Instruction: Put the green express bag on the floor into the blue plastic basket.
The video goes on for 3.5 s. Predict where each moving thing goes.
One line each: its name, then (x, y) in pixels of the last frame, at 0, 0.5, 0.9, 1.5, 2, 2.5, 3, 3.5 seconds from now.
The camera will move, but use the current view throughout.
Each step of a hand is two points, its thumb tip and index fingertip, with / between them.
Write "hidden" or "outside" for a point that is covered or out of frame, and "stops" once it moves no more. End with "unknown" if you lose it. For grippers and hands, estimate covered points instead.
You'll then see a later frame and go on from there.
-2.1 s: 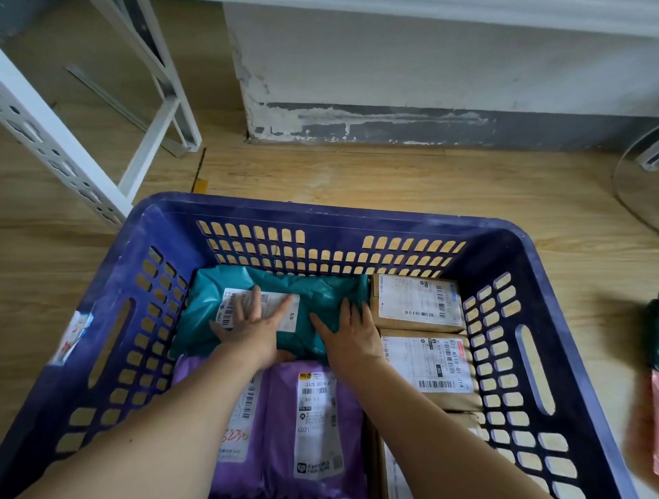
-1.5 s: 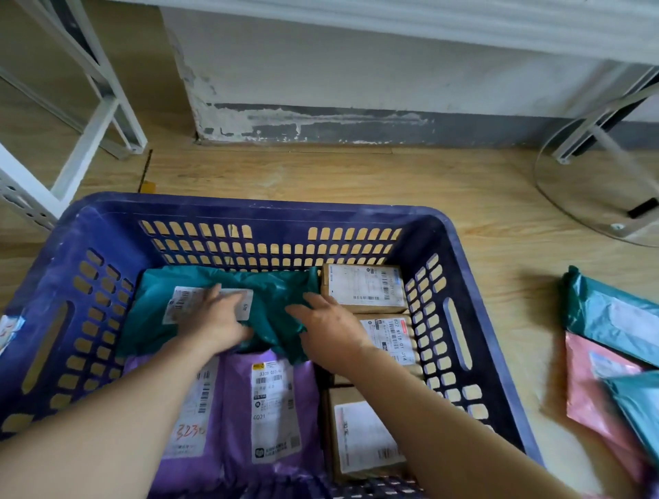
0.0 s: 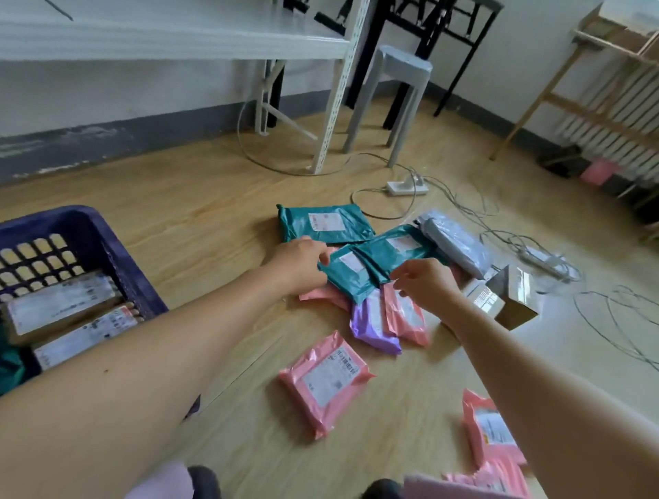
pink mailer bag with white label: (489, 481) (489, 481) (489, 481) (487, 494) (435, 385) (351, 340) (338, 364) (309, 329)
pink mailer bag with white label: (326, 381) (326, 381) (326, 381) (326, 381) (326, 381) (326, 381) (342, 424) (344, 359)
left hand: (321, 267)/(328, 260) (337, 333)/(336, 319) (390, 367)/(390, 349) (399, 397)/(397, 381) (426, 395)/(412, 374) (347, 328)/(331, 333) (325, 354)/(327, 361) (295, 331)/(296, 329)
right hand: (403, 284)/(389, 280) (391, 367)/(382, 361) (464, 413)/(456, 398) (483, 448)/(478, 457) (455, 386)/(462, 381) (376, 382)/(372, 383) (362, 388)/(352, 381) (362, 359)/(354, 352)

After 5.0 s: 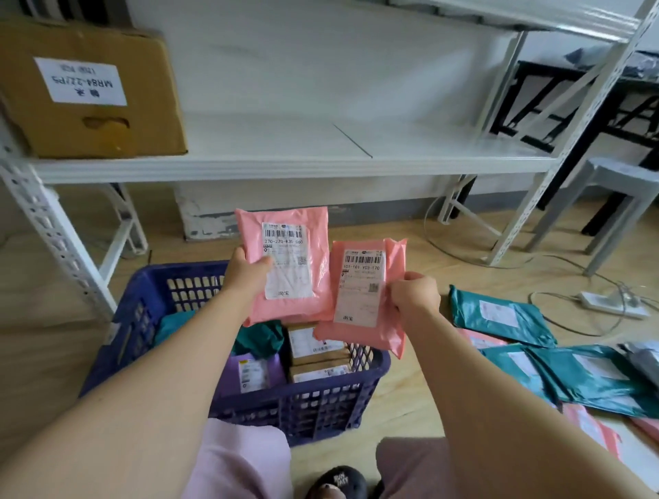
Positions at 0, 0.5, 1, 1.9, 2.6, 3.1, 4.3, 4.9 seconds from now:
pink mailer bag with white label: (285, 264) (204, 268) (175, 337) (181, 399) (187, 401) (188, 402) hidden (230, 358)
pink mailer bag with white label: (361, 294) (291, 296) (257, 341) (245, 380) (248, 393) (248, 391) (259, 363) (259, 363)
left hand: (268, 254)/(255, 249) (182, 256)/(159, 246) (155, 326)/(136, 286) (174, 385)/(179, 337) (194, 416)/(190, 356) (191, 417)/(190, 356) (342, 292)/(339, 287) (443, 308)/(447, 289)
right hand: (398, 292)/(387, 280) (326, 277)/(314, 282) (280, 308)/(278, 328) (255, 343)/(248, 336) (244, 408)/(236, 352) (239, 407)/(233, 350) (390, 314)/(387, 288) (450, 332)/(445, 322)

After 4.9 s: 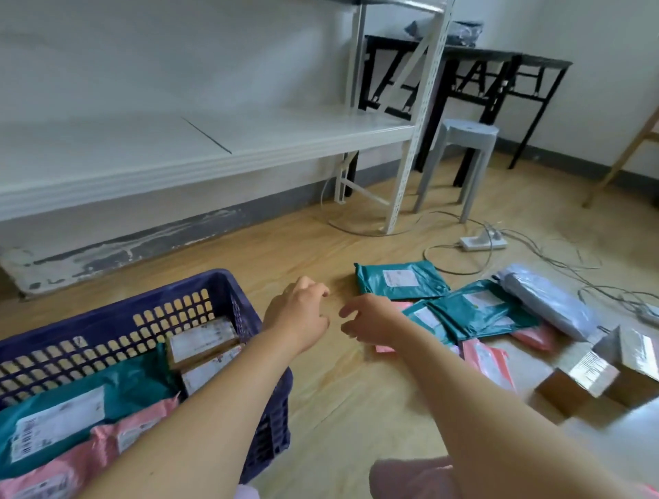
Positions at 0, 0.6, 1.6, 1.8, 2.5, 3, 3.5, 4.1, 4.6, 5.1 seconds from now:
purple mailer bag: hidden (451, 390) (451, 390) (451, 390) (423, 396) (401, 391) (379, 373) (332, 321) (215, 283) (160, 280)
salmon-pink wrinkled mailer bag: (489, 365) (489, 365) (489, 365) (489, 365) (462, 377) (444, 391) (437, 384) (404, 336) (327, 294) (269, 282)
left hand: (328, 307)/(330, 285) (372, 332)/(377, 315) (408, 328)/(408, 310) (422, 339)/(420, 322) (424, 377)/(417, 372) (405, 377)/(405, 374) (374, 361)/(374, 355) (309, 312)/(310, 319) (177, 293)/(183, 293) (102, 300)/(116, 299)
right hand: (342, 329)/(338, 318) (425, 336)/(425, 331) (455, 349)/(456, 345) (462, 352)/(468, 347) (465, 391)/(462, 390) (444, 396)/(454, 399) (446, 391)/(442, 390) (418, 343)/(414, 341) (343, 303)/(341, 303) (291, 293)/(288, 272)

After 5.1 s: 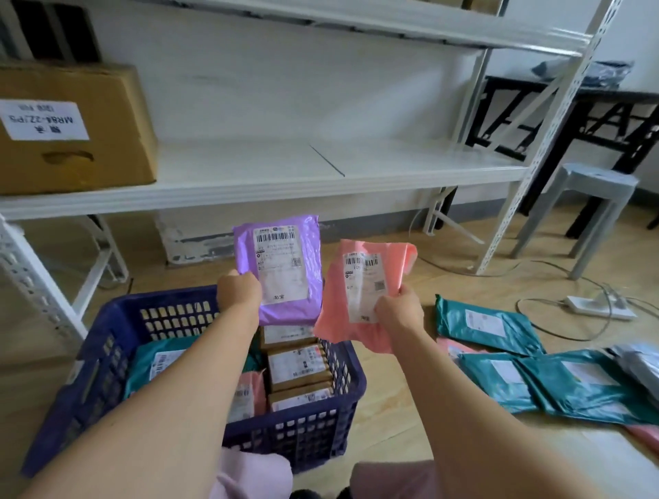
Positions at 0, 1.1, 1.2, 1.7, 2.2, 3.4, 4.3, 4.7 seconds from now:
purple mailer bag: (280, 270) (145, 367) (142, 378) (143, 415) (147, 420) (148, 424) (126, 389) (126, 389)
salmon-pink wrinkled mailer bag: (364, 291) (224, 353) (220, 380) (216, 400) (210, 407) (213, 412) (231, 396) hidden
left hand: (243, 275)/(249, 277) (107, 366)/(108, 377) (104, 377)/(102, 384) (115, 412)/(106, 383) (173, 403)/(170, 378) (178, 420)/(184, 379) (287, 308)/(289, 309) (373, 289)/(375, 284)
right hand: (383, 305)/(382, 286) (249, 347)/(257, 349) (242, 366)/(252, 366) (241, 392)/(257, 378) (205, 415)/(193, 400) (207, 429)/(182, 393) (327, 342)/(322, 323) (406, 321)/(401, 311)

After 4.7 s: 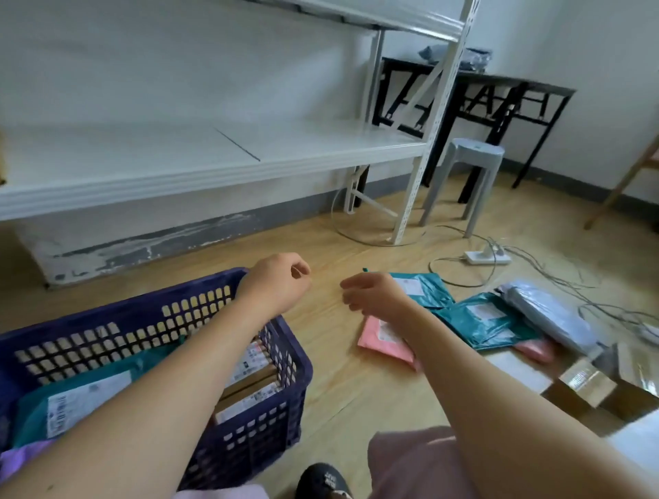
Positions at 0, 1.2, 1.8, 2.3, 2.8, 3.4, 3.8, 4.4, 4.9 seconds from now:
pink mailer bag with orange handwriting: (385, 339) (385, 339) (385, 339) (385, 332) (383, 333) (359, 324) (352, 319) (322, 287) (274, 279)
pink mailer bag with yellow-marked label: hidden hidden hidden (418, 361) (417, 353) (393, 333) (390, 339) (383, 324) (353, 282)
left hand: (310, 273)/(311, 268) (427, 338)/(431, 312) (403, 322)/(400, 304) (382, 338)/(365, 326) (378, 333)/(368, 331) (350, 325)/(345, 325) (341, 319)/(338, 320) (307, 291)/(301, 288) (252, 302)/(244, 294)
right hand: (346, 299)/(339, 290) (472, 361)/(464, 355) (443, 346)/(441, 341) (425, 370)/(424, 364) (414, 353)/(414, 352) (395, 345)/(400, 353) (399, 363)/(398, 360) (408, 353)/(406, 346) (382, 315)/(369, 314)

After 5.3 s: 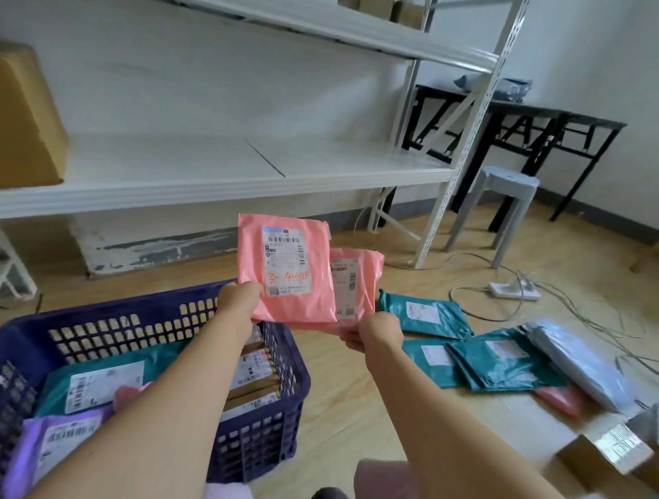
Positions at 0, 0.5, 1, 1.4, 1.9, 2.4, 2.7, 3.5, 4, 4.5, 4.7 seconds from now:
pink mailer bag with orange handwriting: (285, 269) (183, 277) (103, 316) (33, 384) (40, 410) (58, 400) (57, 405) (61, 455) (56, 461) (59, 464) (67, 465)
pink mailer bag with yellow-marked label: (352, 289) (272, 278) (212, 297) (145, 367) (129, 414) (161, 417) (160, 415) (154, 427) (159, 430) (160, 432) (163, 436)
left hand: (259, 300)/(252, 292) (154, 320)/(152, 312) (54, 363)/(52, 356) outside (9, 432)/outside outside outside (91, 448)/(107, 392) (94, 465)/(113, 401) (108, 470)/(105, 401) (112, 472)/(118, 401)
right hand: (360, 322)/(353, 326) (275, 307)/(282, 309) (228, 323)/(237, 318) (179, 378)/(185, 379) (171, 426)/(176, 416) (196, 392)/(196, 389) (166, 404)/(148, 397) (135, 421)/(137, 381) (152, 424)/(154, 380) (139, 467)/(116, 412) (145, 466)/(119, 413)

